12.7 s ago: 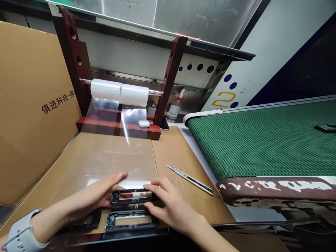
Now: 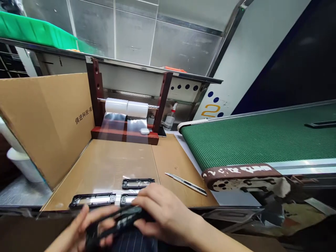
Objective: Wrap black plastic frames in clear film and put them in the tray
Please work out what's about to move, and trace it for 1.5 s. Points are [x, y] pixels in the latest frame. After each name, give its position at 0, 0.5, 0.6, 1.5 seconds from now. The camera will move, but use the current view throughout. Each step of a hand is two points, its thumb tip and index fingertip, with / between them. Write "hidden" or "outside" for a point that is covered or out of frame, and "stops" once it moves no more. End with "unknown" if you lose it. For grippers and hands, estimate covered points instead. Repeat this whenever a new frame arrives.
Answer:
black plastic frame: [116, 223] [112, 178] [108, 179] [98, 181]
clear film strip: [105, 165] [107, 157] stops
left hand: [92, 199]/[114, 211] [88, 157]/[97, 165] [87, 159]/[96, 166] [84, 160]/[94, 164]
right hand: [135, 220]/[132, 204] [126, 183]/[124, 173] [121, 183]/[119, 174] [109, 187]/[106, 178]

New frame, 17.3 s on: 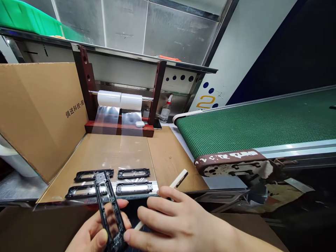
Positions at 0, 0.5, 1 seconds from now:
silver utility knife: [163, 198] [158, 203] [166, 169]
right hand: [142, 234]/[131, 232] [148, 225]/[131, 227] [165, 170]/[158, 162]

